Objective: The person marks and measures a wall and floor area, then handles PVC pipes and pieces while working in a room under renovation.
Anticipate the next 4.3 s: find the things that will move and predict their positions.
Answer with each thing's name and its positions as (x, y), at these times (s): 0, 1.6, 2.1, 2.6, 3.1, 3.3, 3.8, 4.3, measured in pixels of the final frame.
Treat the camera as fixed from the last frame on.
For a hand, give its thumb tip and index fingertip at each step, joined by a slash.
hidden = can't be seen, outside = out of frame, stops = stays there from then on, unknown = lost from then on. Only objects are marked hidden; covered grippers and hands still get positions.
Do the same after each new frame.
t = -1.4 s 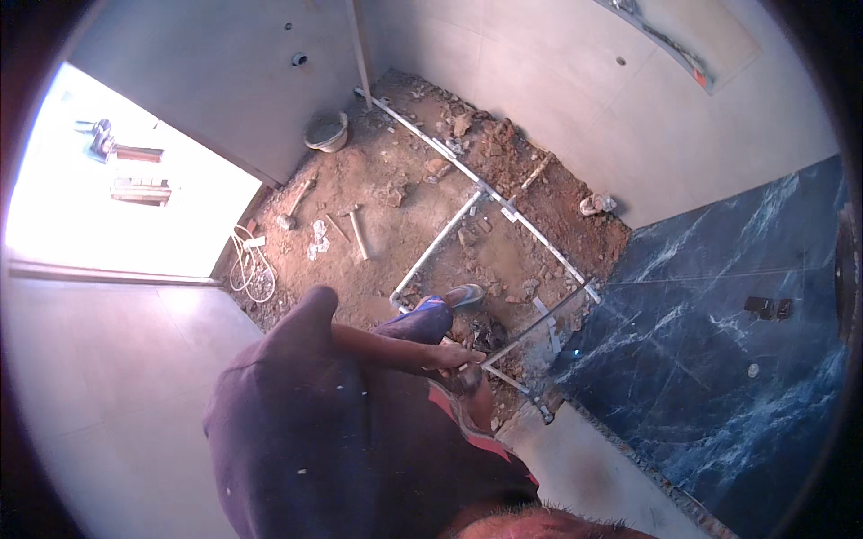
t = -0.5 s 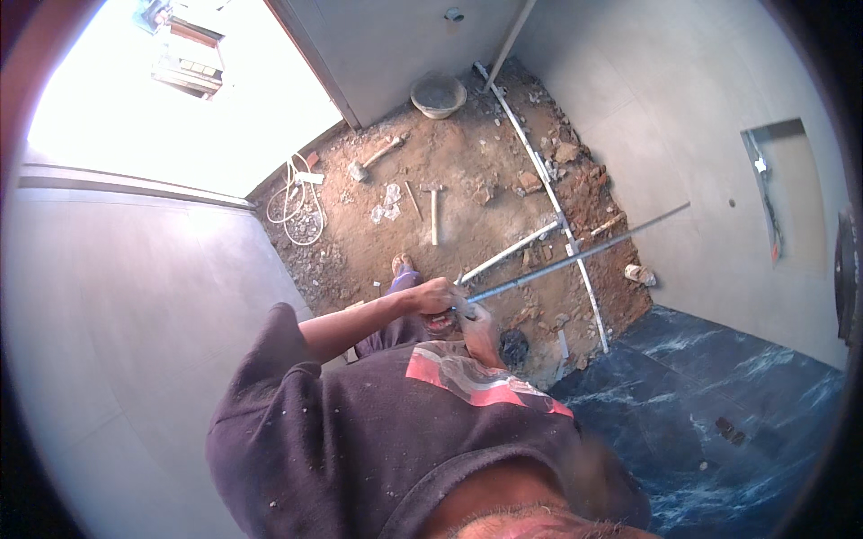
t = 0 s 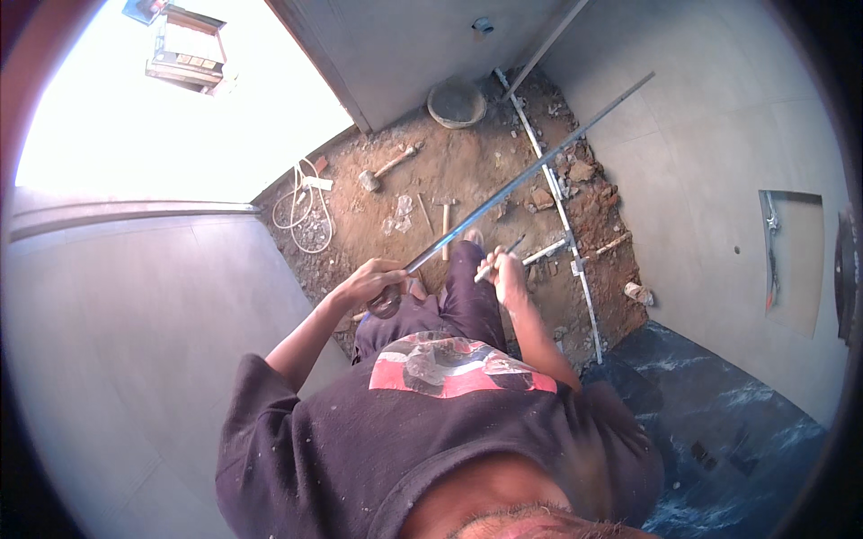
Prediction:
tape measure: (384, 300) (350, 169) (352, 183) (336, 177) (339, 158) (344, 151) (361, 136) (374, 129)
marker pen: (500, 257) (446, 92) (429, 102) (489, 93) (480, 93) (486, 99) (531, 129) (540, 129)
cement-stained bucket: (457, 104) (457, 104) (457, 104) (457, 104) (455, 107) (464, 113) (511, 151) (521, 154)
left hand: (406, 274)/(409, 285) (341, 172)/(338, 178) (337, 190)/(335, 196) (343, 164)/(340, 171) (347, 145)/(344, 153) (351, 139)/(348, 147) (370, 127)/(365, 135) (386, 115)/(381, 123)
right hand: (494, 260)/(495, 252) (436, 97)/(439, 99) (421, 106)/(425, 108) (476, 100)/(487, 96) (475, 95)/(477, 97) (479, 102)/(480, 108) (522, 133)/(523, 138) (533, 131)/(537, 132)

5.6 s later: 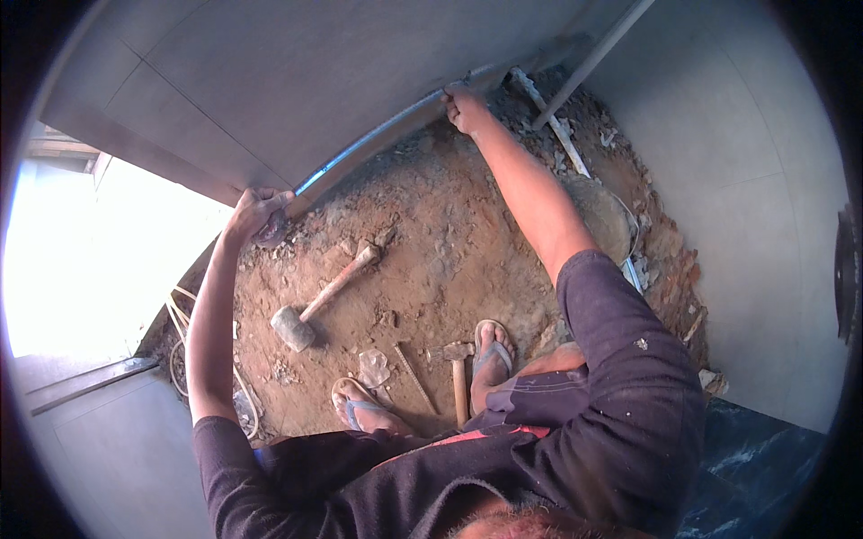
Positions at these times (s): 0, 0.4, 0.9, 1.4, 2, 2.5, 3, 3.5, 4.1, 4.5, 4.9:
tape measure: (271, 226) (250, 246) (237, 246) (238, 240) (240, 240) stops
marker pen: (458, 89) (460, 90) (461, 87) (446, 99) (394, 155) (369, 164) (374, 166) (373, 168) (369, 171) (350, 184) (329, 195)
left hand: (293, 192)/(282, 209) (271, 219)/(262, 232) (254, 215)/(248, 232) (254, 210)/(247, 227) (258, 210)/(252, 228) (260, 210)/(253, 228) stops
right hand: (448, 88)/(447, 90) (449, 87)/(448, 91) (453, 83)/(451, 85) (445, 96)/(438, 98) (386, 148)/(385, 152) (361, 159)/(362, 166) (365, 160)/(363, 165) (362, 162)/(362, 167) (359, 166)/(358, 171) (341, 177)/(341, 184) (319, 190)/(323, 197)

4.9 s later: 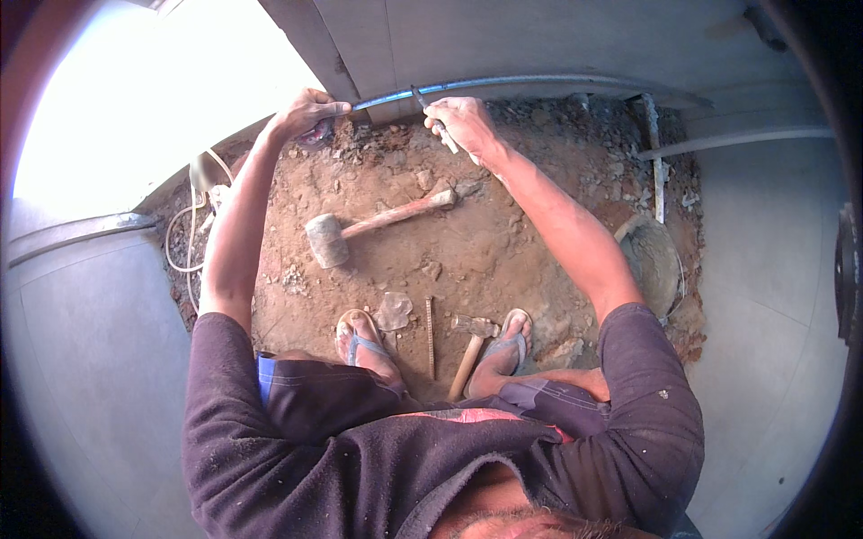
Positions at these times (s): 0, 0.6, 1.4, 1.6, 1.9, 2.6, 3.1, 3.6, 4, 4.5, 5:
tape measure: (316, 129) (318, 130) (318, 130) (318, 131) (318, 131) (319, 132) (319, 132) (319, 133) (319, 132) (320, 133) (319, 192)
marker pen: (434, 120) (432, 116) (431, 112) (433, 112) (431, 112) (432, 110) (432, 111) (435, 109) (436, 110) (488, 118) (540, 139)
left hand: (351, 106)/(335, 122) (352, 107)/(338, 120) (353, 106)/(337, 122) (354, 106)/(336, 122) (353, 105)/(337, 122) (354, 105)/(338, 121) (353, 106)/(339, 120) (353, 107)/(339, 121) (352, 106)/(341, 119) (353, 107)/(339, 121) (354, 169)/(339, 180)
right hand: (428, 110)/(426, 119) (425, 105)/(422, 116) (425, 101)/(420, 109) (427, 103)/(423, 112) (425, 104)/(420, 113) (427, 99)/(422, 107) (428, 100)/(423, 109) (428, 96)/(423, 105) (432, 99)/(425, 107) (488, 105)/(478, 104) (544, 108)/(542, 112)

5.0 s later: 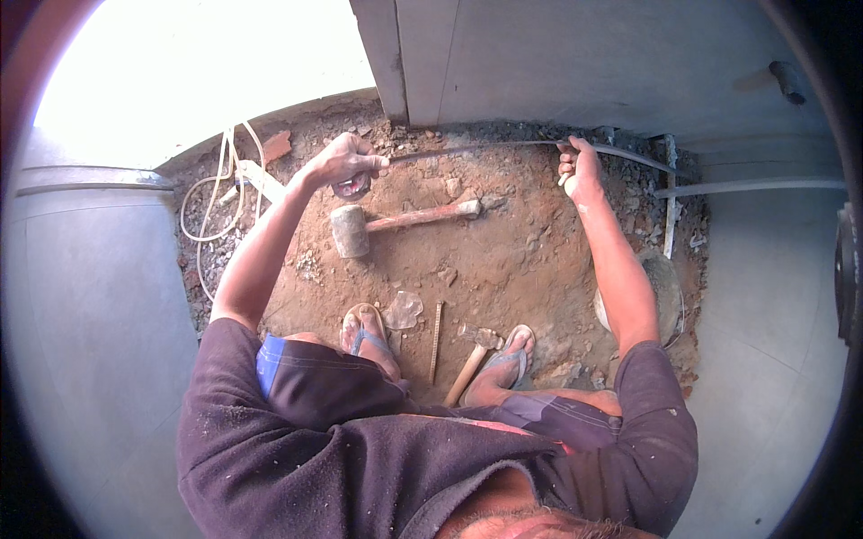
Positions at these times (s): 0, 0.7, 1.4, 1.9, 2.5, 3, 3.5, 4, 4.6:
tape measure: (351, 182) (354, 210) (418, 249) (418, 283) (434, 260) (467, 241) (478, 234) (475, 238) (459, 235)
marker pen: (566, 164) (595, 162) (477, 192) (473, 206) (455, 233) (496, 245) (504, 229) (489, 217) (476, 213)
rubber mallet with wooden handle: (395, 222) (395, 222) (395, 222) (395, 222) (395, 222) (397, 218) (343, 197) (303, 200) (299, 209)
left hand: (389, 165)/(372, 174) (391, 192)/(381, 195) (455, 240)/(456, 231) (456, 264)/(462, 245) (438, 192)/(445, 215) (398, 235)/(396, 211) (332, 216)/(334, 207) (299, 209)/(291, 202) (434, 250)/(426, 206)
right hand: (574, 136)/(572, 139) (591, 131)/(588, 127) (453, 206)/(458, 211) (456, 222)/(456, 226) (433, 242)/(431, 230) (473, 223)/(465, 228) (483, 215)/(476, 217) (475, 230)/(484, 216) (455, 228)/(472, 211)

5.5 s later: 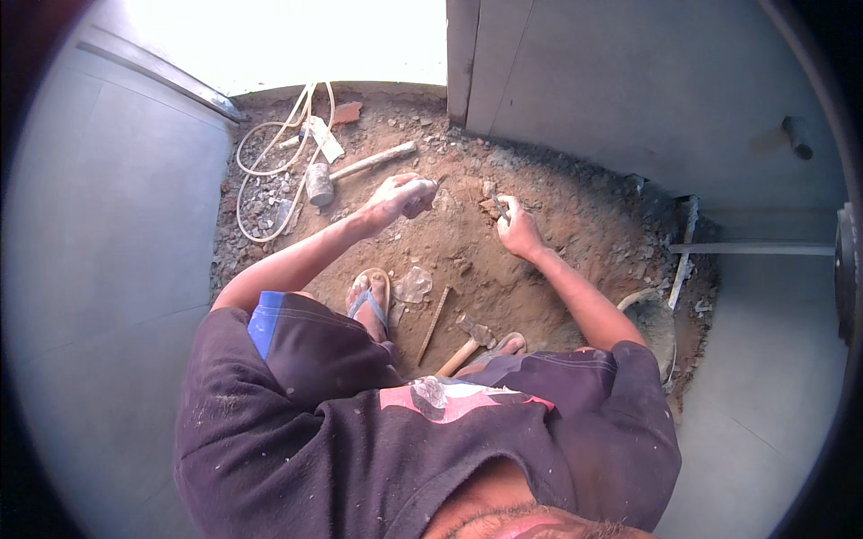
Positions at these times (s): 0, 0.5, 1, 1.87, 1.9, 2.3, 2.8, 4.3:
tape measure: (419, 198) (421, 191) (430, 183) (590, 180) (584, 169) (552, 114) (486, 5) hidden
marker pen: (504, 213) (504, 220) (509, 232) (536, 151) (538, 146) (556, 83) (463, 32) (453, 119)
left hand: (430, 184)/(426, 197) (432, 173)/(428, 188) (452, 172)/(447, 175) (596, 139)/(601, 157) (586, 132)/(593, 152) (554, 79)/(566, 90) (466, 2)/(483, 10) (453, 92)/(460, 95)
right hand: (502, 219)/(500, 201) (496, 234)/(499, 216) (510, 215)/(504, 208) (568, 178)/(590, 166) (563, 177)/(586, 164) (497, 108)/(544, 88) (467, 2)/(504, 13) unknown

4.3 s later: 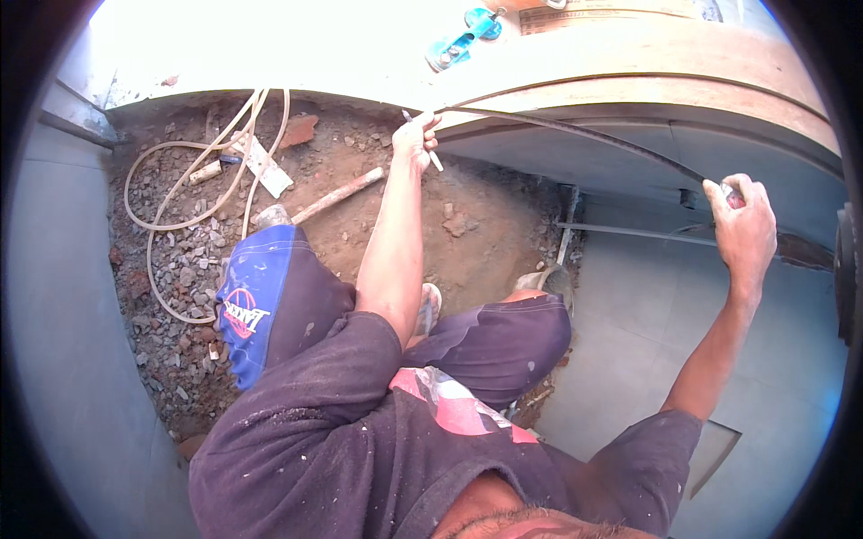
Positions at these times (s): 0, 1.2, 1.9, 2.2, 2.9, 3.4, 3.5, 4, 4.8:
tape measure: (731, 198) (692, 107) (777, 114) (768, 104) (765, 102) (766, 104) (766, 103) (771, 108) (780, 120)
marker pen: (423, 141) (437, 101) (442, 95) (439, 95) (513, 96) (638, 111) (639, 112) (631, 117) (514, 90)
left hand: (427, 112)/(430, 115) (451, 101)/(445, 101) (454, 94)/(445, 94) (452, 96)/(444, 96) (516, 101)/(517, 100) (633, 126)/(625, 114) (636, 127)/(629, 117) (626, 137)/(630, 128) (538, 95)/(517, 80)
right hand: (711, 184)/(727, 187) (675, 95)/(695, 99) (750, 97)/(768, 102) (751, 92)/(766, 93) (747, 93)/(763, 89) (748, 94)/(765, 92) (750, 95)/(766, 93) (751, 98)/(768, 100) (759, 109)/(772, 116)

